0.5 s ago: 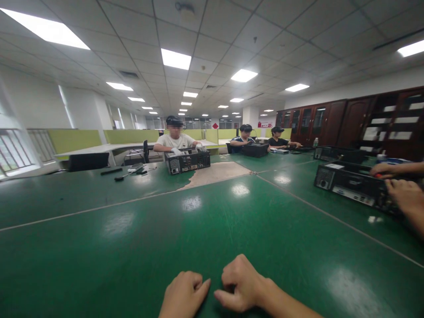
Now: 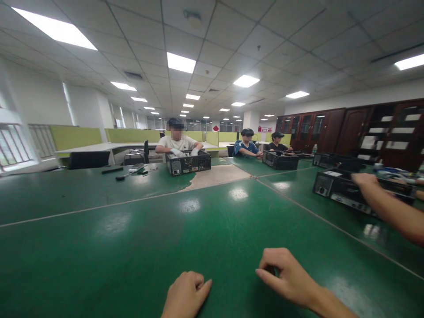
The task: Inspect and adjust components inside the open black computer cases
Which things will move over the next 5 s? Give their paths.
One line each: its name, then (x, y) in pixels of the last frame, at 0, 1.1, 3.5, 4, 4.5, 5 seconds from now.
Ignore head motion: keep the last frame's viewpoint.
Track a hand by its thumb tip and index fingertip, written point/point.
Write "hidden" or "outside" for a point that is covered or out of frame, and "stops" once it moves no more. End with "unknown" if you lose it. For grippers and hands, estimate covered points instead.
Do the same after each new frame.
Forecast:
open black computer case with blue fan: (354, 192) (306, 217) (278, 260) (207, 181) (187, 163) (187, 163)
left hand: (208, 280)/(196, 297) (205, 279)/(195, 295) (229, 288)/(233, 261) (188, 201)/(180, 201) unknown
right hand: (258, 272)/(264, 278) (312, 215)/(309, 210) (296, 293)/(284, 266) (216, 195)/(218, 182) (216, 297)/(233, 306) (217, 302)/(237, 316)

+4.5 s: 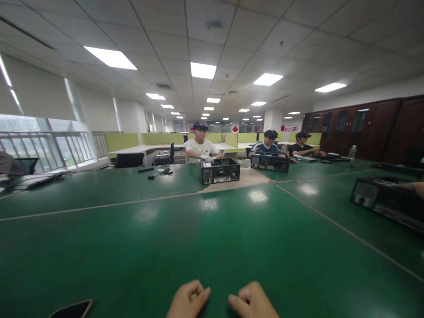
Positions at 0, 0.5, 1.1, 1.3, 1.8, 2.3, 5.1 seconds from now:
open black computer case with perforated panel: (388, 201) (388, 201) (388, 201) (388, 201) (388, 201) (388, 201) (326, 237)
right hand: (227, 297)/(243, 311) (227, 303)/outside (227, 302)/outside (227, 303)/outside (228, 307)/outside (227, 309)/outside (326, 223)/(336, 238)

